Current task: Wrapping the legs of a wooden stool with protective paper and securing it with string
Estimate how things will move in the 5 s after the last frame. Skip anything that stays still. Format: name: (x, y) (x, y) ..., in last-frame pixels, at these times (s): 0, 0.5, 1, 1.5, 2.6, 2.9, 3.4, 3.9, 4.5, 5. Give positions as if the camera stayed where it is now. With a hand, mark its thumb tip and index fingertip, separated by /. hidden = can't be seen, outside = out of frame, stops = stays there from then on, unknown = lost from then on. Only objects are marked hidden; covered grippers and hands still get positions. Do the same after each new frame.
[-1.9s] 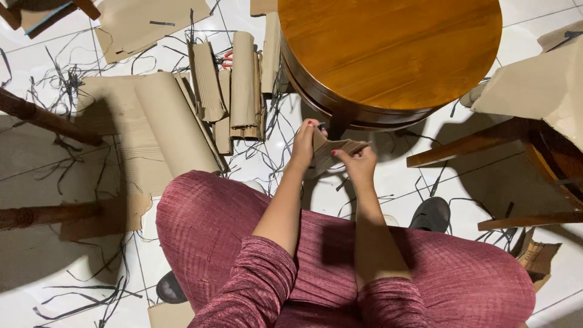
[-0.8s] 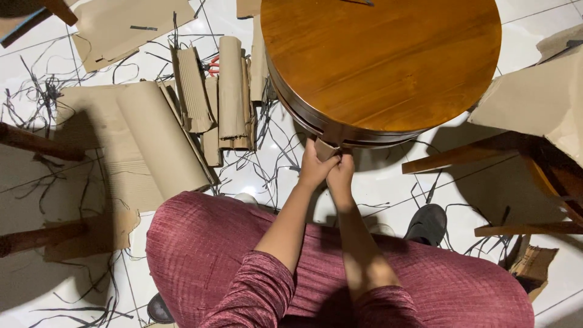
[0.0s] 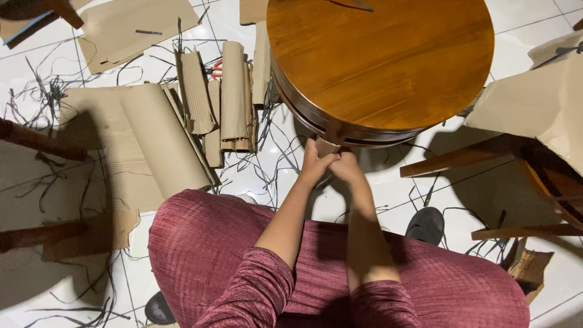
black plastic string: hidden (352, 157) (342, 154) hidden (325, 143) (327, 141) (330, 158) (327, 183) (328, 170) (327, 160)
left hand: (339, 158)/(325, 142) (341, 158)/(328, 142) (340, 160)/(328, 139) (315, 133)/(311, 135) (317, 138)/(320, 138) (324, 140)/(326, 136) (337, 161)/(336, 161) (331, 197)/(325, 190) (328, 170)/(327, 166) (322, 157)/(318, 156)
right hand: (334, 159)/(328, 162) (382, 157)/(389, 156) (354, 146)/(358, 144) (346, 142)/(346, 140) (332, 133)/(345, 133) (332, 137)/(337, 140) (328, 154)/(328, 150) (324, 180)/(326, 174) (330, 175)/(333, 171) (334, 164)/(336, 159)

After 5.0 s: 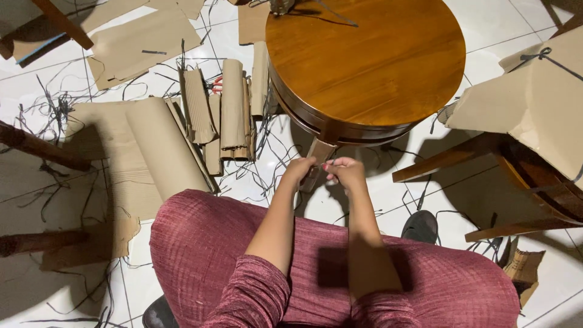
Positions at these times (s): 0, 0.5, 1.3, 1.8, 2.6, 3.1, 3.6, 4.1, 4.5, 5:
black plastic string: (320, 165) (325, 161) (324, 169) (321, 153) (322, 156) (324, 160) (325, 162) (331, 161) (332, 164) (326, 168)
left hand: (316, 163)/(312, 163) (322, 167)/(322, 163) (323, 170)/(319, 168) (303, 141)/(306, 138) (293, 139)/(292, 135) (306, 150)/(305, 146) (321, 166)/(317, 167) (323, 165)/(323, 164) stops
right hand: (327, 168)/(329, 164) (329, 164)/(327, 155) (326, 171)/(324, 162) (332, 167)/(332, 162) (347, 152)/(350, 157) (352, 155)/(354, 156) (352, 155)/(352, 157) (357, 153)/(356, 157) (343, 177)/(344, 178) (329, 177)/(330, 170)

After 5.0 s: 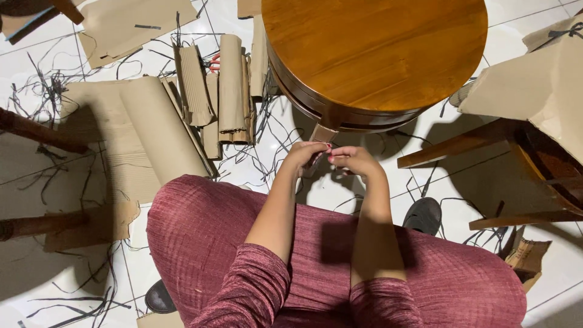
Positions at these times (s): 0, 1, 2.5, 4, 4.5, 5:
black plastic string: (329, 152) (326, 151) (325, 152) (325, 140) (320, 148) (320, 148)
left hand: (326, 149)/(325, 146) (327, 152)/(325, 149) (324, 151)/(324, 146) (321, 146)/(321, 144) (307, 183)/(307, 181) (318, 174)/(309, 165)
right hand: (332, 162)/(332, 154) (332, 148)/(333, 146) (332, 151)/(333, 146) (344, 145)/(348, 145) (320, 208)/(321, 208) (311, 212)/(314, 210)

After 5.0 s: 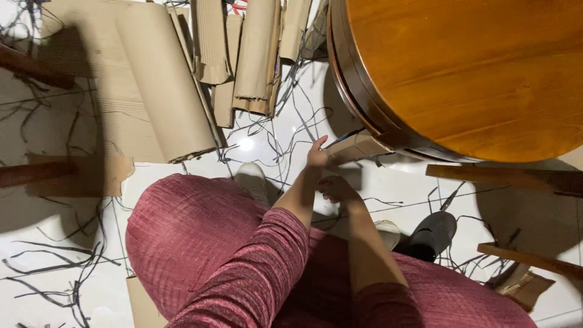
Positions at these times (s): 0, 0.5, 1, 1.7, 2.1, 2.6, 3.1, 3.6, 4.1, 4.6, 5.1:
black plastic string: (315, 135) (306, 137) (316, 134) (340, 183) (361, 147) (323, 132) (331, 144) (338, 144) (327, 141) (332, 142) (333, 152)
left hand: (334, 147)/(325, 135) (311, 143)/(309, 144) (315, 150)/(319, 143) (321, 174)/(313, 163) (324, 136)/(331, 128) (317, 127)/(324, 124) (302, 124)/(310, 126) (331, 131)/(330, 131) (346, 141)/(341, 139) (343, 143)/(334, 143) (333, 139)/(331, 140)
right hand: (318, 188)/(321, 185) (324, 175)/(323, 171) (330, 169)/(326, 167) (388, 169)/(393, 164) (366, 152)/(364, 143) (335, 151)/(333, 157) (352, 144)/(350, 141) (344, 147)/(346, 143) (331, 154)/(334, 151) (338, 150)/(341, 146) (346, 159)/(349, 156)

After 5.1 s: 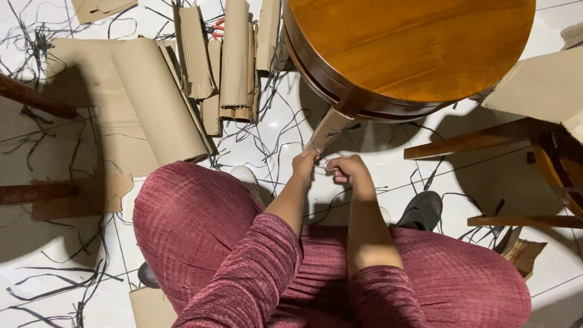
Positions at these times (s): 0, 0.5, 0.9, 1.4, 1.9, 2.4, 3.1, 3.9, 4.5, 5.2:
black plastic string: (320, 163) (323, 157) (318, 157) (321, 163) (323, 163) (325, 164) (326, 165) (318, 160) (328, 160) (334, 159)
left hand: (318, 151)/(317, 153) (317, 158)/(316, 158) (316, 161)/(314, 162) (321, 161)/(319, 162) (319, 162)/(318, 164) (321, 161)/(321, 163) (322, 167)/(321, 165) (302, 149)/(306, 153) (316, 154)/(319, 156) (327, 164)/(325, 164)
right hand: (331, 167)/(334, 164) (331, 155)/(329, 153) (323, 157)/(326, 155) (323, 158)/(321, 157) (325, 160)/(325, 162) (332, 153)/(331, 161) (332, 162)/(333, 164) (329, 158)/(333, 172) (351, 150)/(355, 156) (344, 155)/(352, 161)

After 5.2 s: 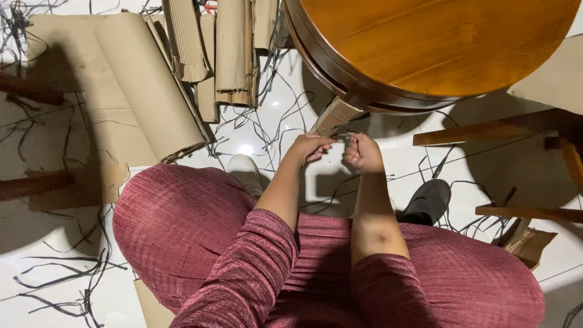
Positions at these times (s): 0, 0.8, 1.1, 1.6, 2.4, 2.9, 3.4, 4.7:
black plastic string: (337, 137) (331, 143) (335, 143) (331, 142) (324, 139) (327, 133) (324, 135) (322, 131)
left hand: (330, 142)/(327, 142) (330, 136)/(325, 134) (331, 136)/(328, 132) (330, 132)/(326, 133) (325, 134)/(321, 137) (323, 135)/(321, 137) (319, 133)/(318, 133) (298, 134)/(297, 133)
right hand: (349, 132)/(356, 139) (336, 149)/(337, 151) (345, 139)/(345, 132) (334, 141)/(335, 137) (331, 138)/(332, 132) (333, 134)/(337, 127) (329, 136)/(332, 129) (348, 148)/(352, 148)

